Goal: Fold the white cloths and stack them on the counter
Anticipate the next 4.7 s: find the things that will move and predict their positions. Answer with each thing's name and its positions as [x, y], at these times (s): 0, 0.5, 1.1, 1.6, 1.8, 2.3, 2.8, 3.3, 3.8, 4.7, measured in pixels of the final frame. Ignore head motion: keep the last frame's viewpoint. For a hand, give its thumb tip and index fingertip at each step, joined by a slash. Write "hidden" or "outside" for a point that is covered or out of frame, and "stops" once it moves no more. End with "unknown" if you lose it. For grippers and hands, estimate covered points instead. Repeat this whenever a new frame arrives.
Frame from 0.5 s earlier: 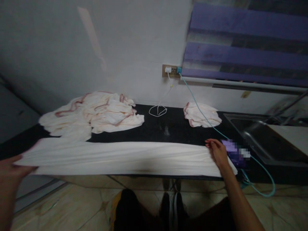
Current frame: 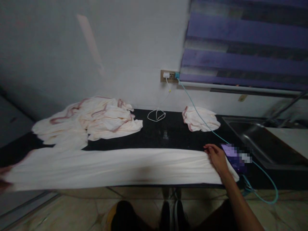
white cloth with pink trim: [131, 167] [137, 166] [150, 165] [152, 166] [157, 166] [157, 166] [164, 166] [162, 165] [152, 168] [135, 171]

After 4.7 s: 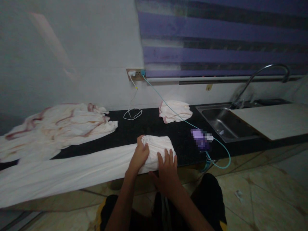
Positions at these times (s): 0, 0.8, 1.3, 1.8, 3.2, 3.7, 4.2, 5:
white cloth with pink trim: [101, 168] [100, 168] [104, 165] [111, 164] [120, 158] [119, 159] [119, 161] [117, 160]
left hand: [146, 143]/[144, 136] [149, 152]/[146, 143] [146, 156]/[143, 146] [160, 153]/[155, 143] unknown
right hand: [151, 172]/[158, 154] [155, 147]/[160, 136] [151, 150]/[155, 140] [163, 148]/[166, 138] [174, 145]/[176, 137] [174, 145]/[176, 137] [174, 145]/[176, 136] [199, 162]/[201, 155]

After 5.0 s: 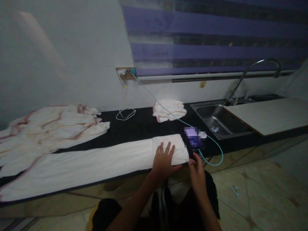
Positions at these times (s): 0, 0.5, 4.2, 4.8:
white cloth with pink trim: [106, 163] [105, 164] [93, 168] [108, 162]
left hand: [182, 167]/[175, 147] [184, 167]/[180, 149] [92, 161]/[87, 153] [142, 154]/[145, 145]
right hand: [191, 161]/[193, 154] [197, 161]/[195, 157] [123, 163]/[128, 150] [141, 157]/[141, 146]

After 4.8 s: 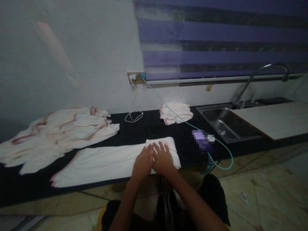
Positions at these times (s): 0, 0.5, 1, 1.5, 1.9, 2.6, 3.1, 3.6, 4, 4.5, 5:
white cloth with pink trim: [120, 162] [132, 158] [131, 159] [132, 158] [138, 161] [153, 155] [147, 156] [139, 159] [135, 159] [139, 155] [135, 158]
left hand: [151, 155]/[154, 147] [160, 154]/[162, 146] [161, 156]/[158, 147] [163, 147]/[164, 140] [177, 142]/[181, 146] [187, 137]/[189, 140] [179, 132]/[181, 135] [159, 133]/[168, 135] [146, 140]/[156, 138] [132, 148]/[146, 136] [148, 152]/[146, 143]
right hand: [150, 158]/[150, 147] [171, 149]/[167, 142] [186, 156]/[187, 155] [185, 155]/[184, 154] [186, 155]/[185, 153] [196, 151]/[196, 148] [188, 147]/[188, 144] [165, 148]/[164, 143] [144, 156]/[141, 152] [133, 168]/[132, 157] [151, 151]/[152, 141]

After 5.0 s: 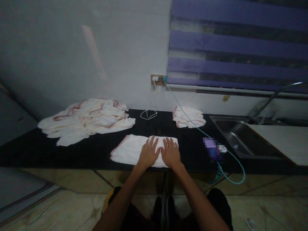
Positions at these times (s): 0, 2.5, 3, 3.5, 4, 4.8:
white cloth with pink trim: [147, 151] [178, 152] [178, 152] [174, 154] [177, 162] [179, 158]
left hand: [159, 149]/[158, 139] [180, 142]/[175, 141] [180, 145]/[180, 145] [170, 150]/[174, 142] [172, 155]/[170, 147] [170, 155]/[171, 142]

